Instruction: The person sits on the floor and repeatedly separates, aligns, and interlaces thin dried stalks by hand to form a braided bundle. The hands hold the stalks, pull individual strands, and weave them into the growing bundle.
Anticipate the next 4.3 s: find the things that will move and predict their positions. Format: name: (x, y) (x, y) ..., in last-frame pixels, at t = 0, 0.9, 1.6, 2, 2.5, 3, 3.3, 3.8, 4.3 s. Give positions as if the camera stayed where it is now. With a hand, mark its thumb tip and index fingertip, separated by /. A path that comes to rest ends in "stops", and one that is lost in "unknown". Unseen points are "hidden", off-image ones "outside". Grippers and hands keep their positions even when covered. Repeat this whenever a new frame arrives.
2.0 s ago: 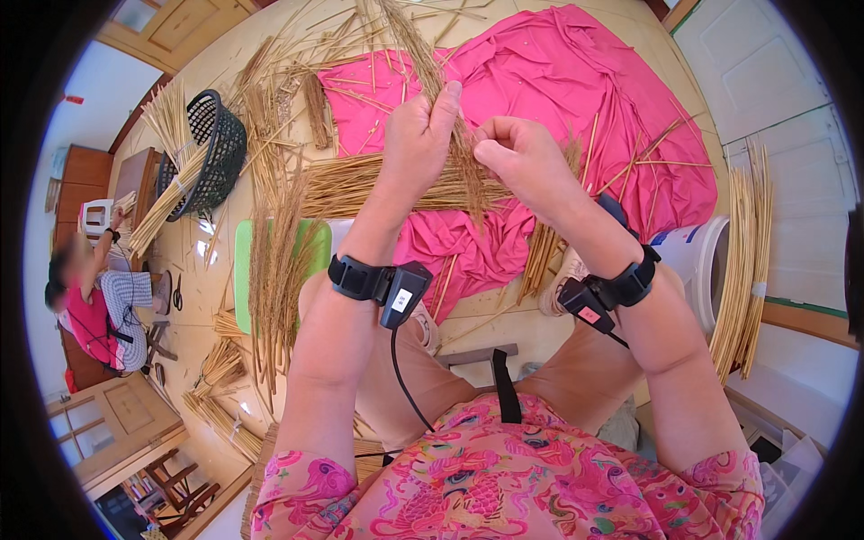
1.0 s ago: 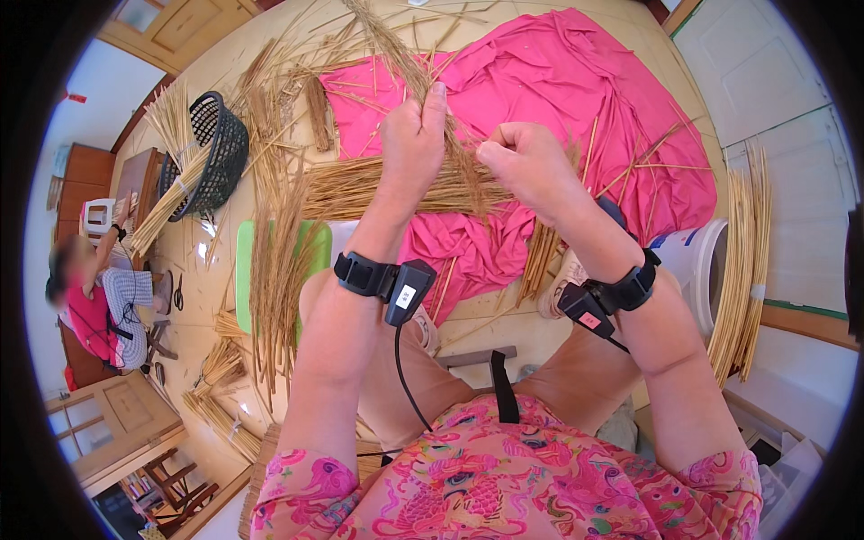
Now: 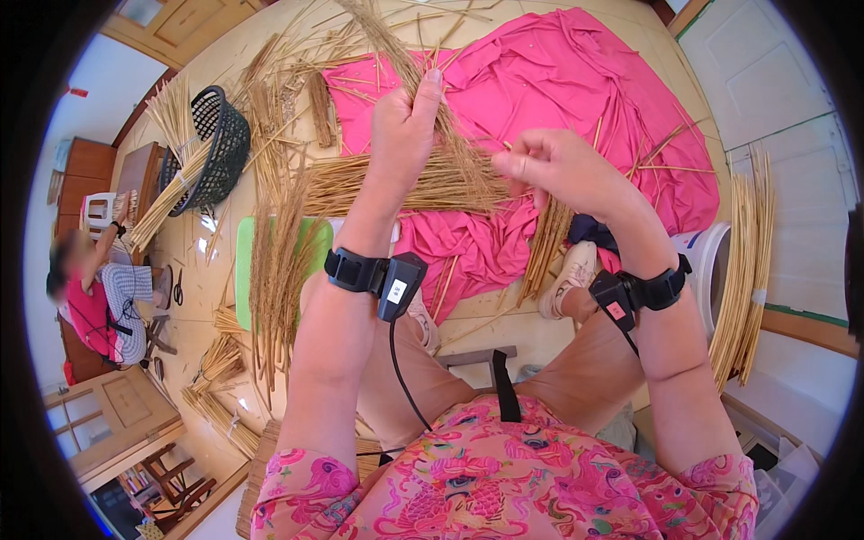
bunch of dried reed plumes: (420, 92) (458, 92) (420, 102) (413, 101) (425, 104) (396, 102) (388, 105) (416, 103) (432, 98)
left hand: (435, 76)/(439, 112) (469, 106)/(471, 108) (442, 77)/(447, 105) (454, 97)/(464, 111) (477, 114)/(478, 133) (435, 93)/(446, 107) (418, 96)/(432, 104) (463, 117)/(468, 124) (481, 117)/(467, 141)
right hand: (495, 162)/(512, 177) (490, 142)/(481, 138) (477, 158)/(464, 159) (498, 116)/(497, 110) (489, 144)/(490, 149) (509, 157)/(522, 167) (507, 187)/(511, 195) (494, 142)/(492, 143) (492, 156)/(498, 150)

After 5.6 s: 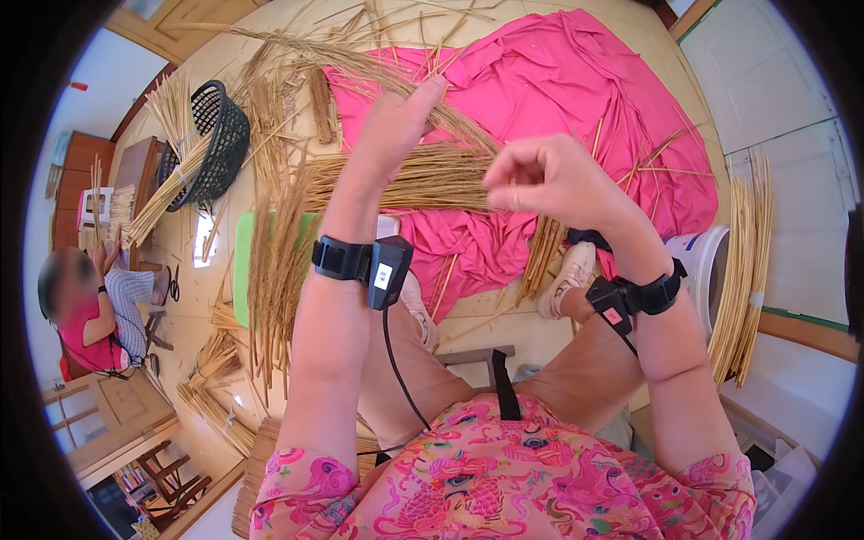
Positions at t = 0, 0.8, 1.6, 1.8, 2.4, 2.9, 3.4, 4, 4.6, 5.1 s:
bunch of dried reed plumes: (398, 85) (437, 99) (485, 111) (502, 119) (538, 99) (517, 104) (511, 108) (577, 80) (535, 100) (525, 102)
left hand: (439, 82)/(444, 100) (485, 110)/(462, 141) (533, 168)/(520, 161) (533, 178)/(520, 168) (509, 140)/(507, 131) (500, 132)/(503, 132) (496, 145)/(495, 143) (489, 157)/(490, 162) (503, 133)/(507, 122) (497, 139)/(498, 137)
right hand: (491, 197)/(496, 192) (506, 151)/(514, 146) (491, 122)/(488, 127) (503, 117)/(497, 125) (540, 84)/(533, 93) (520, 95)/(515, 103) (505, 111)/(499, 108) (568, 70)/(562, 65) (529, 93)/(523, 89) (513, 105)/(510, 99)

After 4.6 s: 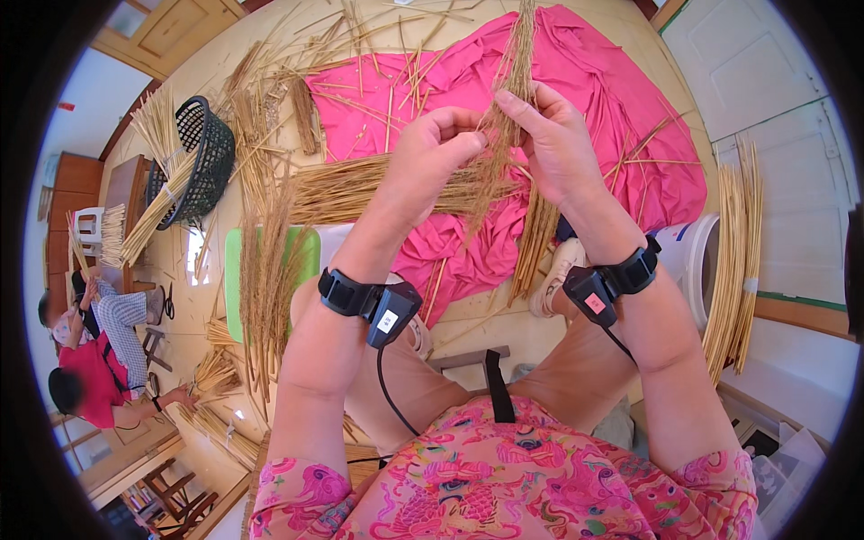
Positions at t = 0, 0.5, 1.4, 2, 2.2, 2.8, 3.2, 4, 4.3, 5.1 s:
bunch of dried reed plumes: (510, 101) (500, 104) (490, 110) (449, 114) (477, 116) (499, 118) (497, 117) (495, 117) (490, 121) (481, 116)
left hand: (479, 136)/(484, 125) (475, 143)/(475, 140) (442, 96)/(445, 96) (452, 123)/(441, 125) (472, 144)/(461, 140) (473, 140)/(469, 133) (480, 156)/(477, 141) (474, 154)/(469, 140) (473, 154)/(469, 143) (472, 151)/(473, 156)
right hand: (503, 94)/(498, 90) (489, 108)/(485, 101) (479, 122)/(473, 102) (446, 152)/(446, 125) (476, 105)/(474, 105) (491, 104)/(491, 115) (483, 110)/(496, 123) (480, 114)/(488, 121) (475, 120)/(490, 125) (468, 125)/(492, 131)

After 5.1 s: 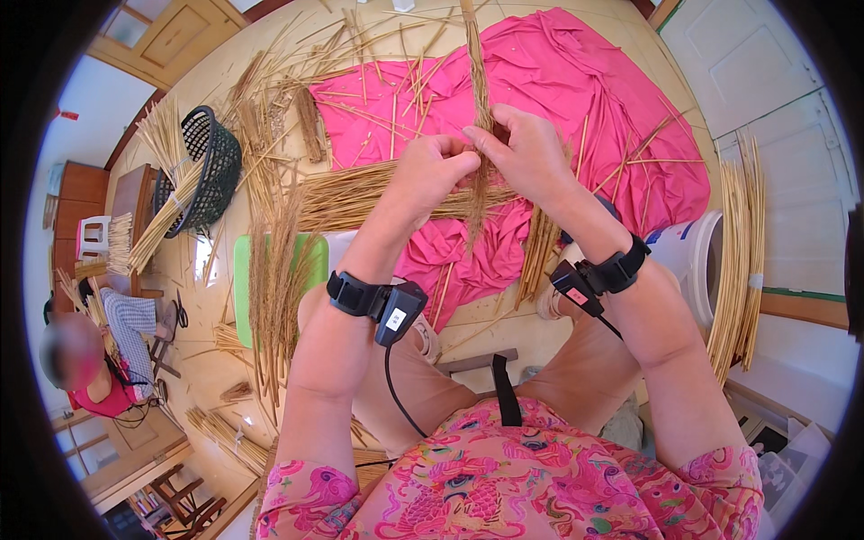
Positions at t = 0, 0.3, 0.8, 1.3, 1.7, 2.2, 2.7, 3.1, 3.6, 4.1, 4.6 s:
bunch of dried reed plumes: (483, 121) (507, 117) (517, 111) (506, 116) (502, 118) (501, 121) (495, 122) (492, 123) (487, 122) (498, 119) (496, 119)
left hand: (476, 156)/(477, 161) (473, 170)/(471, 176) (460, 144)/(454, 131) (479, 146)/(477, 133) (483, 148)/(475, 137) (482, 152)/(474, 140) (471, 147)/(467, 134) (470, 149)/(466, 144) (458, 137)/(447, 141) (447, 124)/(432, 120) (473, 141)/(471, 134)
right hand: (471, 131)/(495, 136) (506, 88)/(514, 99) (520, 79)/(515, 88) (500, 94)/(506, 106) (498, 95)/(505, 109) (493, 107)/(497, 110) (491, 133)/(486, 116) (484, 129)/(481, 117) (477, 122)/(474, 112) (505, 104)/(505, 98) (494, 117)/(491, 112)

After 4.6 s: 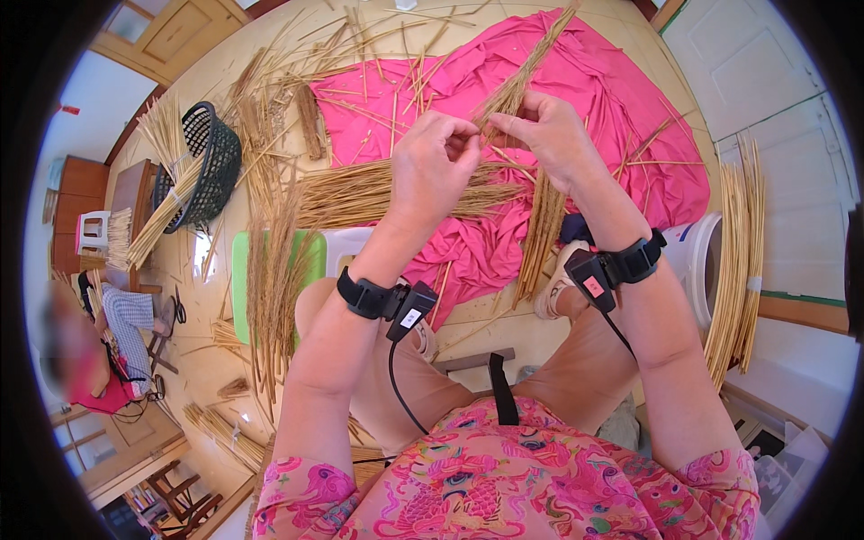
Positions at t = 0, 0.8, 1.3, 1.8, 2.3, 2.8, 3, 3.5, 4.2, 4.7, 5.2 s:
bunch of dried reed plumes: (495, 117) (494, 119) (488, 120) (492, 116) (488, 114) (485, 115) (484, 115) (507, 103) (530, 114) (501, 121) (489, 118)
left hand: (473, 140)/(470, 132) (472, 144)/(470, 133) (469, 144)/(464, 142) (462, 142)/(460, 138) (475, 140)/(469, 130) (469, 142)/(464, 139) (469, 143)/(463, 142) (465, 158)/(453, 159) (466, 132)/(468, 140) (483, 144)/(477, 132) (475, 144)/(468, 141)
right hand: (493, 116)/(491, 111) (490, 122)/(486, 115) (479, 124)/(479, 120) (489, 108)/(492, 113) (482, 114)/(488, 120) (478, 116)/(484, 120) (476, 119)/(483, 121) (502, 92)/(510, 95) (535, 86)/(523, 91) (496, 105)/(493, 110) (482, 116)/(486, 116)

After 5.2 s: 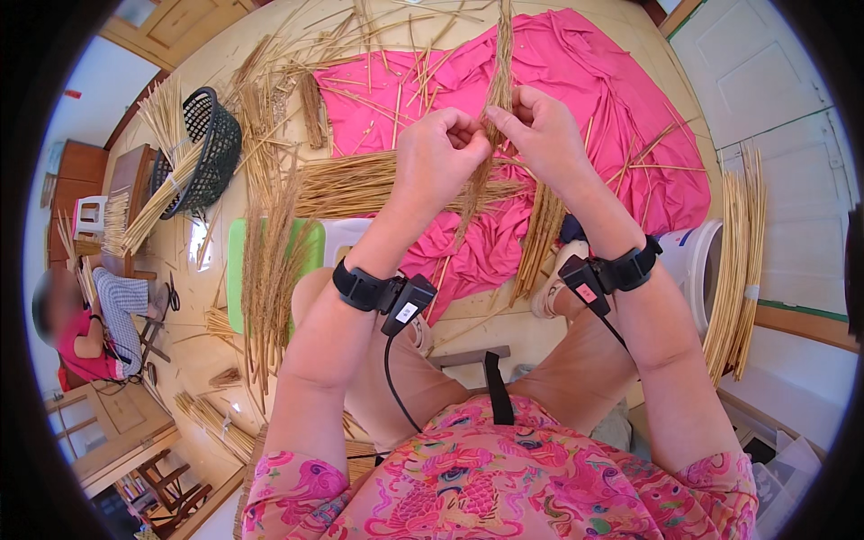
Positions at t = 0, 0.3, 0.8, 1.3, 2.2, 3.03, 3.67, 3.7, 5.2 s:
bunch of dried reed plumes: (495, 112) (505, 108) (498, 109) (489, 109) (512, 106) (462, 115) (446, 114) (447, 114) (423, 113)
left hand: (481, 138)/(474, 134) (479, 139)/(471, 139) (485, 135)/(477, 130) (473, 133)/(462, 136) (457, 100)/(470, 121) (464, 105)/(490, 116) (447, 97)/(472, 99) (449, 98)/(473, 100) (413, 88)/(437, 91)
right hand: (489, 109)/(493, 110) (501, 94)/(502, 97) (492, 104)/(496, 106) (486, 112)/(490, 112) (517, 80)/(507, 86) (494, 101)/(498, 102) (460, 160)/(467, 157) (460, 159)/(467, 157) (463, 172)/(473, 173)

